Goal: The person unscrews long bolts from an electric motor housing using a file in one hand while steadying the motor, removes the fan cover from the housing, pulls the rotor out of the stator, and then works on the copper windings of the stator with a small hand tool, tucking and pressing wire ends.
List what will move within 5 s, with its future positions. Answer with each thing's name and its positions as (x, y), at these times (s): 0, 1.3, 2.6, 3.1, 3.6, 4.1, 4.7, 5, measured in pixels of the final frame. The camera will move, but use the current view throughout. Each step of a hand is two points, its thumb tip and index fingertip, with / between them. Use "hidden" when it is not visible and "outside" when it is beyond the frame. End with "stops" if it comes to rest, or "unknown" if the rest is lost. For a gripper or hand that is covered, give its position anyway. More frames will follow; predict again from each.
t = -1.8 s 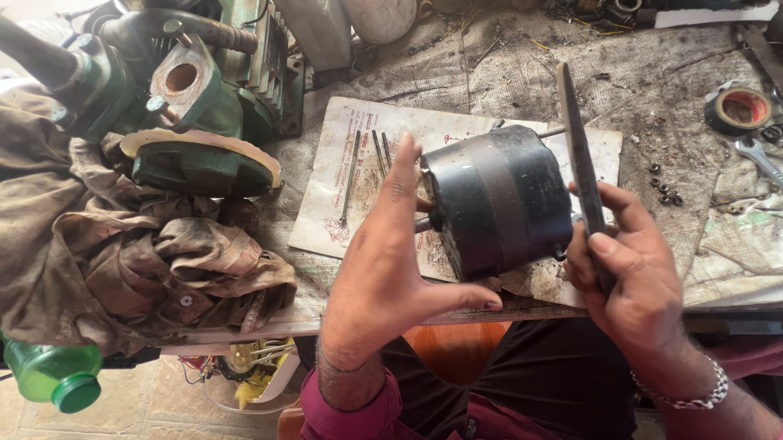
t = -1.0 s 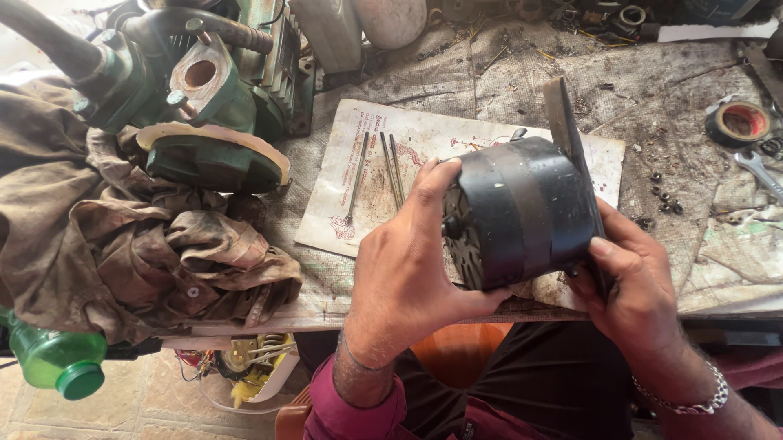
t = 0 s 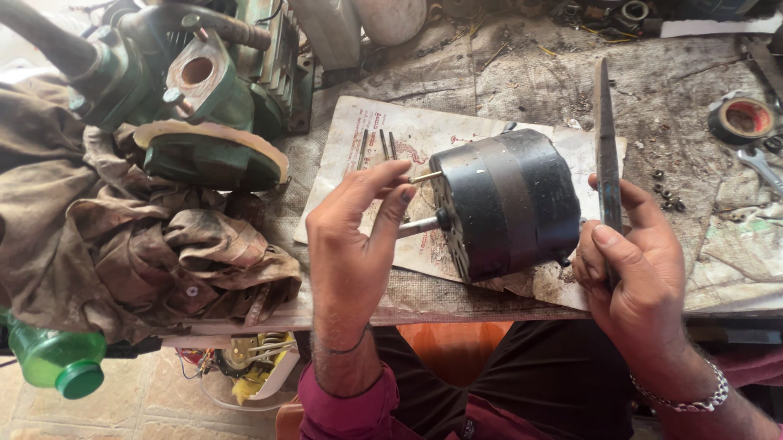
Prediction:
long thin bolt: (421, 178) (345, 168) (352, 179) stops
ribbed dark motor cover with label: (469, 211) (469, 211) (473, 211) (477, 208) (465, 211) (513, 187) (568, 160) (544, 172)
metal rotor with shaft: (418, 226) (418, 226) hidden hidden (416, 223) (460, 194) (552, 139) (549, 142)
stator with copper windings: (510, 202) (510, 202) (514, 200) (517, 198) (504, 174) (573, 203) hidden hidden
black bowl-shaped motor end cover: (552, 193) (552, 193) (555, 192) (559, 190) (541, 139) hidden hidden hidden
left hand: (411, 190)/(403, 163) (337, 200)/(333, 188) (478, 292)/(450, 144) (480, 298)/(451, 139) (434, 252)/(401, 183) (478, 204)/(458, 182) (574, 251)/(485, 150) (551, 264)/(456, 167)
right hand: (602, 234)/(596, 181) (609, 230)/(603, 180) (636, 185)/(620, 146) (584, 205)/(587, 135) (493, 292)/(487, 184) (513, 266)/(574, 119) (544, 237)/(638, 78) (522, 251)/(616, 94)

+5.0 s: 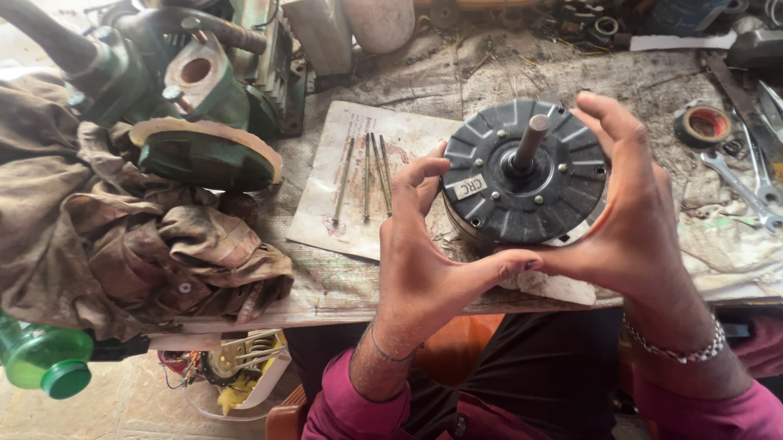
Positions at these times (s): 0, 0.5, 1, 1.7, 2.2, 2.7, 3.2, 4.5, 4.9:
ribbed dark motor cover with label: (526, 171) (508, 183) (520, 177) (514, 164) (525, 159) (522, 149) (520, 105) (518, 111) (506, 115)
metal rotor with shaft: (530, 143) (513, 160) (503, 154) (501, 140) (509, 137) (511, 119) hidden (502, 108) (500, 112)
wooden-handled hammer: (756, 51) (756, 51) (756, 51) outside outside outside hidden (739, 107) (739, 107)
left hand: (534, 258)/(444, 167) (534, 266)/(434, 139) (555, 255)/(453, 116) (540, 237)/(443, 93) (552, 228)/(479, 80) (543, 193)/(485, 96) (540, 155)/(480, 40) (540, 171)/(483, 56) (544, 155)/(447, 39)
right hand: (506, 248)/(590, 99) (540, 251)/(584, 99) outside (738, 80)/outside (748, 52)/(782, 70) outside outside (510, 219)/(561, 65) (540, 176)/(547, 59)

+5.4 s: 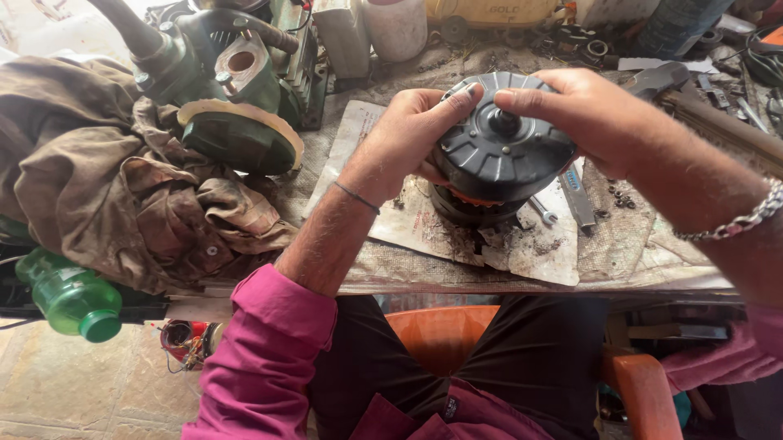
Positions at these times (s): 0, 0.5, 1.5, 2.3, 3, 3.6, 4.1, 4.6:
ribbed dark motor cover with label: (502, 132) (515, 136) (509, 132) (517, 131) (503, 126) (506, 117) (514, 110) (521, 111)
metal rotor with shaft: (503, 120) (505, 120) (509, 121) (520, 122) (502, 115) (504, 104) (514, 96) (522, 99)
stator with copper windings: (477, 203) (477, 203) (477, 203) (484, 217) (489, 229) (493, 230) stops
left hand: (472, 89)/(476, 122) (516, 107)/(509, 118) (485, 80)/(491, 120) (520, 221)/(489, 132) (525, 214)/(456, 110) (523, 206)/(440, 100) (537, 208)/(499, 112) (527, 218)/(489, 106)
right hand: (508, 97)/(503, 112) (526, 110)/(509, 106) (542, 68)/(515, 110) (519, 221)/(508, 155) (524, 174)/(504, 151) (528, 174)/(514, 134) (546, 173)/(519, 132) (560, 188)/(541, 122)

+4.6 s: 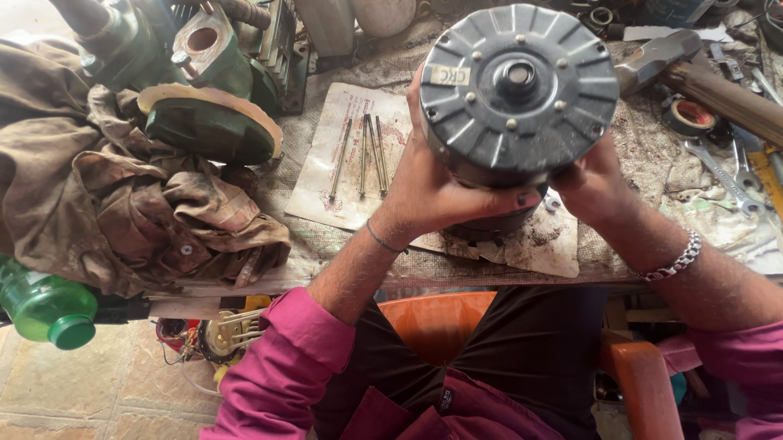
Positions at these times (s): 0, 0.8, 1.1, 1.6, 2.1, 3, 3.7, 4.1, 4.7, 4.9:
ribbed dark motor cover with label: (517, 89) (522, 121) (520, 131) (613, 97) outside (556, 18) (532, 27) (516, 42) (468, 53) (469, 52)
metal rotor with shaft: (519, 76) (526, 113) (522, 129) (497, 149) (568, 66) (505, 104) (491, 95) (489, 31) (484, 85) (482, 83)
stator with copper windings: (492, 220) hidden hidden (483, 192) (499, 177) (489, 182) stops
left hand: (523, 206)/(483, 84) (522, 220)/(499, 132) (514, 224)/(499, 154) (528, 219)/(435, 87) (535, 230)/(454, 96) unknown
right hand: (559, 171)/(539, 100) (501, 153)/(488, 105) (531, 139)/(510, 105) (548, 120)/(540, 118) outside/(564, 6) (466, 77)/(469, 31) (476, 128)/(484, 34) (467, 118)/(475, 63) (458, 108)/(472, 56) (483, 105)/(494, 45)

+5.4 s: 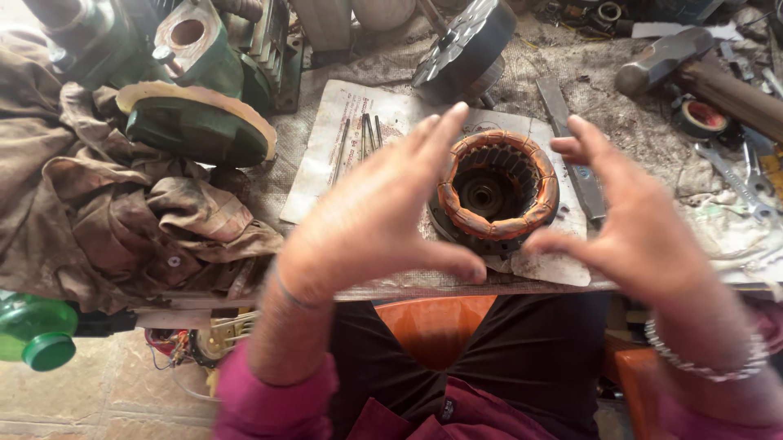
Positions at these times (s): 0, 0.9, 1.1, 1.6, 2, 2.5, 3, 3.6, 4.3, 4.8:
stator with copper windings: (495, 186) (508, 209) (510, 219) (478, 204) (452, 184) (418, 178) (427, 174) (448, 170) (495, 151) (486, 175)
black bowl-shaped motor end cover: hidden hidden (490, 138) (530, 185) (527, 206) (513, 188) (607, 110) (562, 73) stops
left hand: (483, 273)/(454, 99) (518, 315)/(483, 126) (534, 313)/(489, 130) (508, 268)/(447, 117) (479, 245)/(416, 118) (410, 221)/(387, 106) (423, 199)/(396, 108) (432, 193)/(422, 116) (475, 247)/(391, 117) (448, 240)/(442, 140)
right hand: (529, 240)/(580, 117) (490, 289)/(578, 163) (486, 285)/(584, 185) (487, 289)/(572, 150) (477, 279)/(523, 166) (481, 257)/(535, 227) (574, 178)/(647, 148) (541, 171)/(559, 125) (533, 240)/(520, 183) (549, 237)/(514, 202)

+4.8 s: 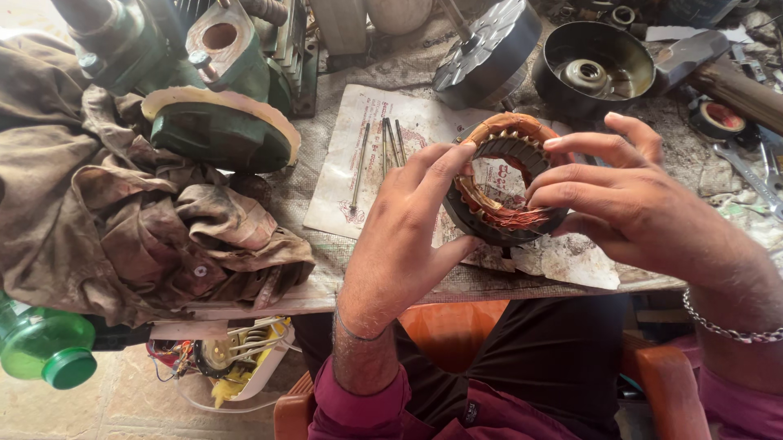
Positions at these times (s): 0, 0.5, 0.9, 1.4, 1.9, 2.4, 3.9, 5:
left hand: (471, 244)/(468, 143) (484, 254)/(487, 187) (491, 260)/(493, 217) (491, 270)/(494, 222) (512, 270)/(512, 225) (500, 263)/(501, 246) (463, 218)/(464, 202) (497, 288)/(490, 276)
right hand: (568, 239)/(534, 204) (558, 237)/(535, 209) (553, 266)/(559, 224) (548, 269)/(553, 242) (546, 276)/(549, 256) (549, 256)/(550, 217) (534, 248)/(535, 221) (541, 253)/(544, 230)

